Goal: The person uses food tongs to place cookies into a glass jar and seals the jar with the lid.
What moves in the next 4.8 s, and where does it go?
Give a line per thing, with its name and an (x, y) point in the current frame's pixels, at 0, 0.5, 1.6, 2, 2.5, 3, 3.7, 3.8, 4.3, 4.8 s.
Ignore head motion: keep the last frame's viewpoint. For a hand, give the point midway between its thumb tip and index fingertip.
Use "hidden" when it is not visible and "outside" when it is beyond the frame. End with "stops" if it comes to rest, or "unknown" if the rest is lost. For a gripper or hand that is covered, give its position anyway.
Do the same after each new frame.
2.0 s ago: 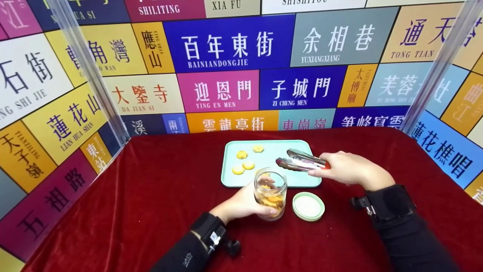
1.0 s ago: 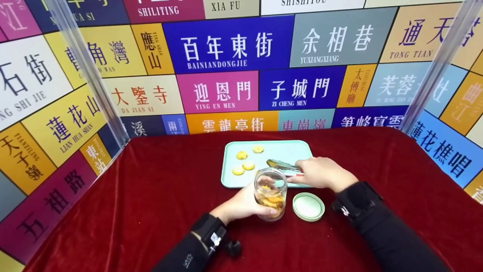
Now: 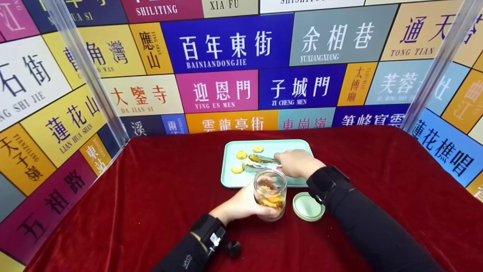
metal food tongs with red handle: (266, 162) (277, 163) (286, 165) (293, 167) (300, 156) (305, 150) (303, 152) (301, 153) (294, 165) (295, 169)
small yellow cookie: (248, 164) (262, 159) (276, 160) (284, 161) (287, 147) (290, 140) (281, 140) (279, 142) (270, 157) (271, 161)
right hand: (284, 162) (290, 167) (295, 169) (302, 168) (313, 161) (319, 157) (318, 159) (316, 161) (310, 172) (311, 177)

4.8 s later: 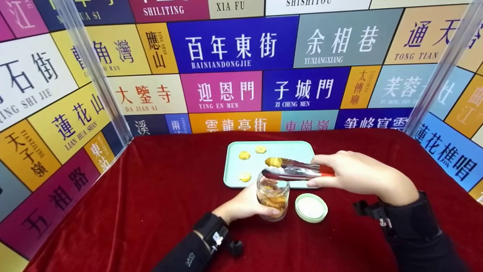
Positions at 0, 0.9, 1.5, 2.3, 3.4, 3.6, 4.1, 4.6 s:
metal food tongs with red handle: (298, 170) (299, 167) (300, 158) (291, 156) (261, 171) (261, 171) (267, 168) (273, 158)
small yellow cookie: (275, 162) (270, 184) hidden hidden hidden hidden hidden hidden
small yellow cookie: (244, 177) (244, 177) (244, 177) (244, 177) (246, 169) (246, 170) (251, 166) (255, 153)
right hand: (314, 177) (315, 174) (314, 167) (305, 164) (279, 168) (281, 170) (286, 169) (290, 162)

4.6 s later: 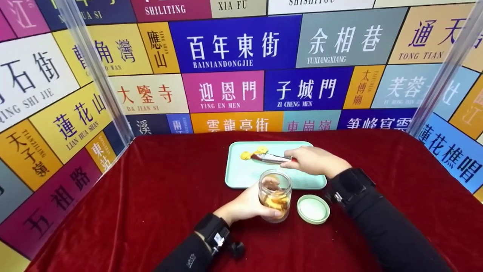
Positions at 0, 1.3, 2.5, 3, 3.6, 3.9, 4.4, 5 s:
metal food tongs with red handle: (275, 159) (297, 155) (300, 167) (299, 171) (300, 170) (300, 170) (300, 164) (309, 151)
small yellow cookie: (257, 153) (275, 143) (276, 160) (274, 165) (276, 164) (276, 164) (276, 189) (276, 189)
right hand: (292, 163) (313, 162) (318, 174) (316, 176) (318, 176) (318, 176) (316, 173) (322, 159)

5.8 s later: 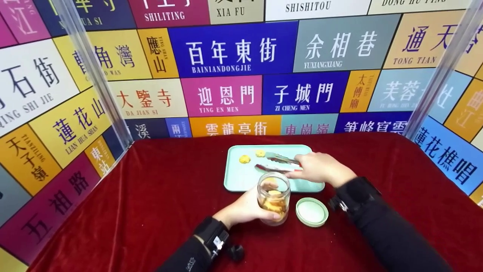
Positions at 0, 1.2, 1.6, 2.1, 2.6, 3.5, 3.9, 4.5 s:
metal food tongs with red handle: (282, 164) (258, 158) (262, 158) (267, 158) (274, 153) (292, 156) (293, 159) (294, 167)
small yellow cookie: (244, 159) (247, 155) (250, 154) (254, 153) (260, 147) (275, 145) (276, 151) (276, 160)
right hand: (296, 170) (270, 162) (272, 161) (278, 161) (289, 158) (309, 162) (314, 168) (313, 174)

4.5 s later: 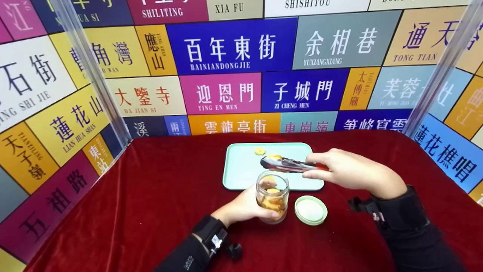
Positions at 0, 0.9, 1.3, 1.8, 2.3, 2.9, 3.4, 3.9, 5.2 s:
metal food tongs with red handle: (293, 165) (294, 173) (295, 173) (292, 172) (296, 160) (309, 154) (300, 157) (287, 152) (276, 152)
small yellow cookie: (275, 158) (275, 168) (275, 168) (272, 193) hidden hidden hidden hidden hidden
small yellow cookie: (260, 151) (260, 151) (260, 151) (260, 151) (260, 151) (260, 151) (260, 151) (260, 151) (269, 149)
right hand: (312, 172) (314, 179) (314, 179) (310, 178) (313, 169) (324, 163) (315, 165) (299, 159) (285, 157)

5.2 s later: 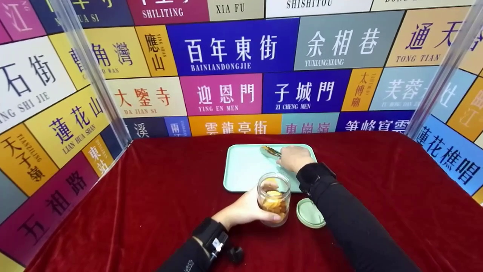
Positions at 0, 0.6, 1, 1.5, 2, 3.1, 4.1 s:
metal food tongs with red handle: (277, 153) (278, 153) (281, 152) (287, 152) (289, 151) (296, 161) (294, 167)
small yellow cookie: (270, 150) (269, 148) (270, 146) (273, 145) (275, 143) (278, 166) (275, 174)
right hand: (286, 159) (288, 157) (290, 157) (298, 158) (305, 160) (315, 170) (315, 176)

